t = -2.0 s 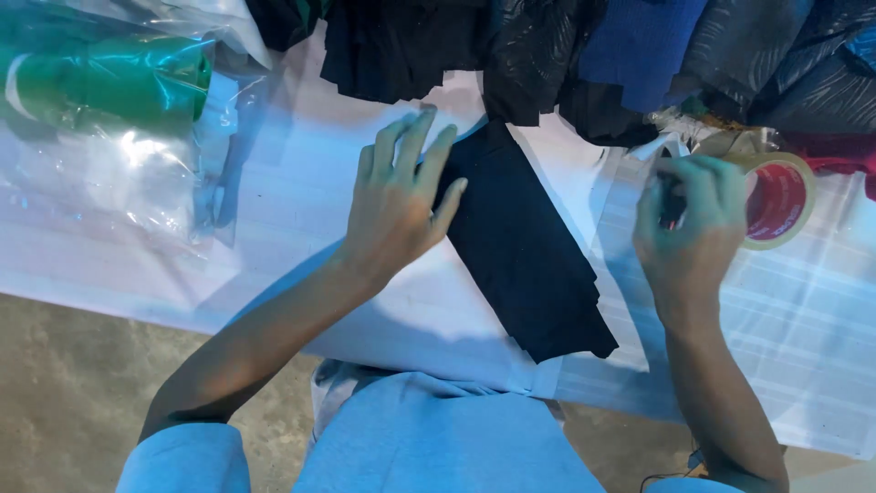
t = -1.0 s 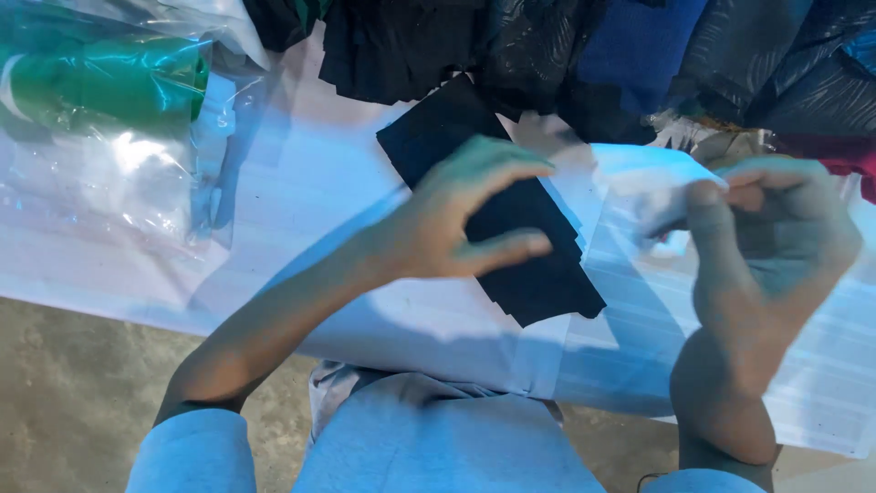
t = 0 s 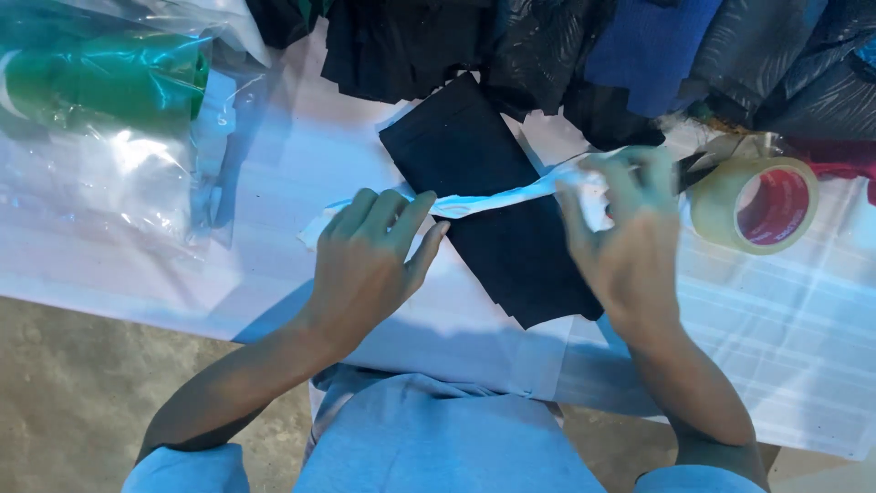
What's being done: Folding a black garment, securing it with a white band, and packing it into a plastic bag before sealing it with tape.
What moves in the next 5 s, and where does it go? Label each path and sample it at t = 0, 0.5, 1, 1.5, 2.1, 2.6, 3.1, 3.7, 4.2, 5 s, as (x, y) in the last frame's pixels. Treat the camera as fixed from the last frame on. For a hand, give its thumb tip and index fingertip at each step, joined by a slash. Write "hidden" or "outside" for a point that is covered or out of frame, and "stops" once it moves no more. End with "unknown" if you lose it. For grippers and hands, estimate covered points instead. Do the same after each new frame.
black folded garment: (493, 199) (493, 199) (509, 196) (514, 193) (525, 191) (535, 190) (530, 194) (535, 220) (532, 208) (467, 227)
white cloth band: (486, 203) (474, 216) (501, 183) (508, 187) (517, 198) (531, 202) (523, 198) (533, 233) (521, 221) (432, 256)
left hand: (445, 223)/(431, 194) (489, 263)/(454, 205) (474, 200)/(447, 162) (477, 181)/(482, 166) (465, 205)/(453, 227) (462, 231)/(477, 195) (470, 234)/(476, 246) (475, 249)/(485, 259) (468, 244)/(475, 247) (393, 251)/(411, 259)
right hand: (559, 190)/(578, 169) (511, 215)/(523, 174) (527, 190)/(526, 186) (525, 195)/(527, 195) (563, 202)/(547, 202) (561, 169)/(543, 150) (537, 192)/(542, 141) (547, 232)/(570, 195) (544, 148)/(558, 128) (459, 242)/(463, 230)

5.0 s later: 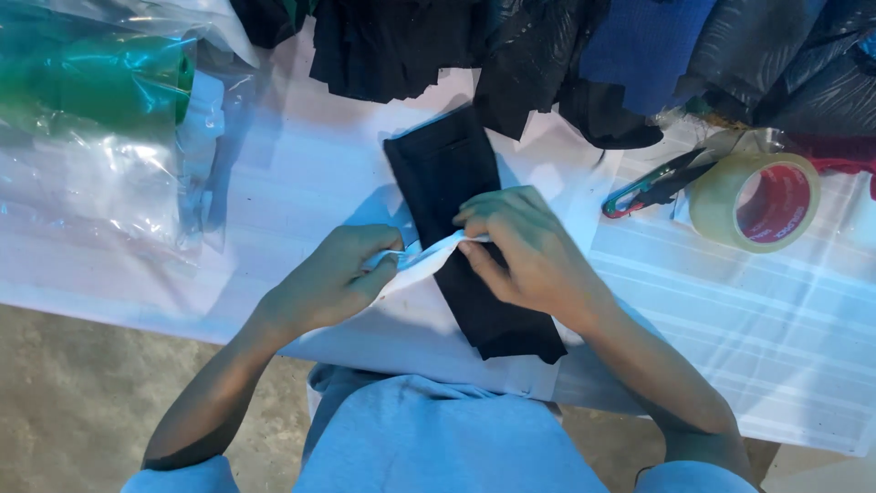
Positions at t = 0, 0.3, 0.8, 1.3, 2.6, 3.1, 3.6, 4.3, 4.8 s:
black folded garment: (463, 230) (466, 233) (505, 224) (509, 220) (507, 227) (507, 227) (507, 227) (512, 222) (509, 219)
white cloth band: (428, 259) (415, 268) (459, 220) (502, 229) (487, 200) (502, 212) (522, 209) (512, 214) (511, 212)
left hand: (389, 253)/(407, 261) (403, 250)/(421, 252) (431, 194)/(436, 209) (495, 249)/(535, 167) (501, 197)/(509, 180) (513, 243)/(509, 209) (500, 218)/(509, 223) (429, 250)/(415, 240) (445, 237)/(440, 222)
right hand: (455, 245)/(460, 232) (422, 273)/(406, 230) (466, 224)/(458, 196) (499, 222)/(502, 210) (531, 238)/(508, 223) (529, 207)/(545, 204) (542, 215)/(554, 194) (592, 180)/(631, 188) (605, 175)/(636, 165)

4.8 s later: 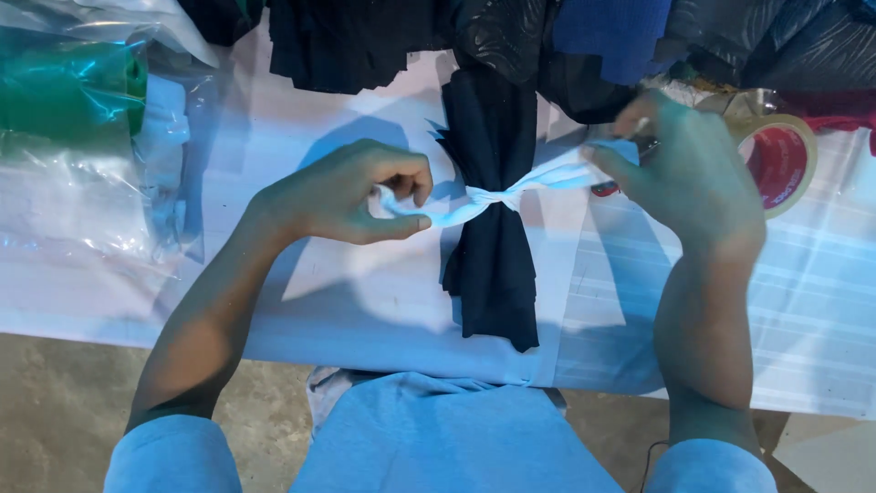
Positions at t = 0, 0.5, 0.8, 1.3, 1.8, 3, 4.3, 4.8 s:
black folded garment: (491, 205) (491, 207) (482, 209) (467, 204) (471, 206) (465, 213) stops
white cloth band: (493, 197) (491, 198) (483, 203) (469, 193) (478, 194) (476, 178) (465, 176) (472, 168)
left hand: (425, 229)/(419, 214) (469, 235)/(467, 218) (454, 216)/(469, 208) (419, 186)/(443, 196) (453, 190)/(461, 204) (467, 180)/(463, 202) (466, 180)/(476, 191) (480, 188)/(475, 191)
right hand: (589, 151)/(620, 138) (525, 193)/(522, 173) (509, 200)/(508, 186) (506, 192)/(516, 200) (528, 208)/(527, 192) (564, 184)/(548, 178) (491, 208)/(510, 180) (528, 168)/(505, 197)

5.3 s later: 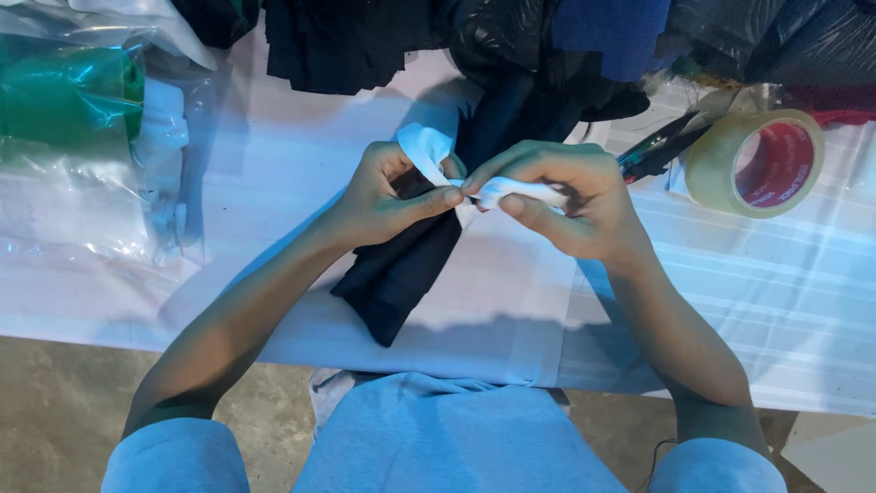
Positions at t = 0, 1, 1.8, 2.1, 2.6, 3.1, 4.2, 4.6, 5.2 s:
black folded garment: (441, 214) (436, 207) (436, 205) (439, 205) (447, 209) (448, 205) (464, 212) (469, 203) (474, 195)
white cloth band: (467, 182) (451, 165) (447, 161) (460, 171) (452, 166) (443, 156) (459, 188) (461, 199) (477, 207)
left hand: (467, 193)/(463, 191) (470, 171)/(466, 183) (460, 178)/(468, 164) (463, 177)/(474, 168) (462, 167)/(463, 172) (458, 161)/(454, 163) (465, 176)/(465, 169) (470, 202)/(481, 196) (468, 175)/(466, 167)
right hand: (499, 198)/(489, 206) (492, 186)/(480, 184) (484, 188)/(485, 160) (493, 209)/(496, 198) (476, 208)/(489, 207) (475, 201)/(467, 206) (468, 198)/(485, 196) (491, 172)/(485, 166) (476, 178)/(482, 187)

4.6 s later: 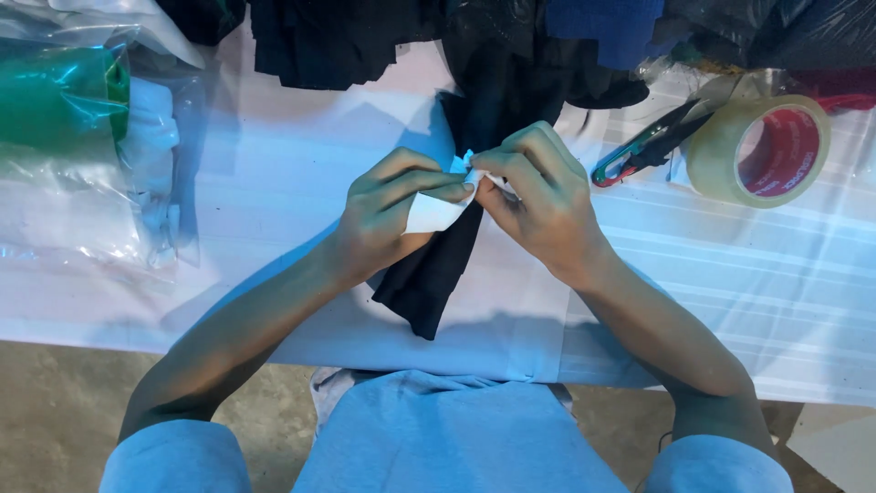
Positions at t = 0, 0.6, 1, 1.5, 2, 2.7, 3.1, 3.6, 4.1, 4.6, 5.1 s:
black folded garment: (460, 199) (464, 190) (460, 193) (452, 195) (445, 195) (449, 197) (442, 194) stops
white cloth band: (452, 194) (468, 202) (464, 202) (463, 184) (459, 191) (462, 191) (457, 191) (451, 190) (453, 192) (457, 196) (447, 185)
left hand: (462, 198)/(471, 191) (458, 170)/(456, 162) (452, 182)/(435, 177) (455, 184)/(434, 181) (451, 167)/(447, 166) (434, 152)/(441, 175) (434, 153)/(442, 174) (434, 160)/(429, 177) (428, 145)/(431, 165) (406, 148)/(423, 142) (418, 145)/(425, 140)
right hand: (482, 166)/(476, 160) (466, 173)/(473, 182) (445, 209)/(486, 179) (477, 190)/(502, 207) (469, 196)/(476, 198) (483, 206)/(502, 220) (483, 198)/(502, 220) (457, 228)/(481, 222) (469, 263)/(512, 287) (474, 218)/(531, 230) (451, 164)/(482, 178)

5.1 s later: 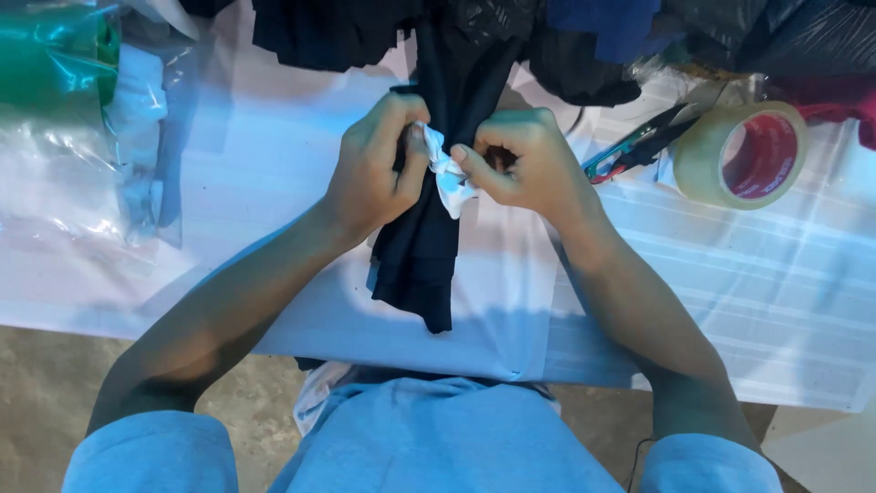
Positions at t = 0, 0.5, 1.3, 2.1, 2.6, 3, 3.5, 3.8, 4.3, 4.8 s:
black folded garment: (438, 178) (442, 172) (441, 172) (444, 171) (443, 163) (443, 168) (471, 157) (469, 145) (421, 167) (456, 168)
white cloth band: (446, 171) (452, 173) (453, 172) (455, 163) (445, 156) (449, 173) (485, 157) (507, 145) (449, 167) (481, 198)
left hand: (420, 128)/(427, 124) (441, 148)/(437, 130) (440, 148)/(436, 132) (473, 189)/(446, 126) (457, 186)/(423, 110) (412, 286)/(445, 129) (397, 151)/(437, 104) (408, 136)/(408, 59) (415, 190)/(408, 125) (437, 194)/(425, 35)
right hand: (450, 151)/(480, 168) (452, 147)/(487, 169) (454, 146)/(491, 166) (462, 144)/(492, 166) (506, 174)/(500, 179) (493, 166)/(486, 124) (515, 156)/(499, 152) (492, 171)/(494, 106) (467, 159)/(452, 116) (458, 229)/(451, 117)

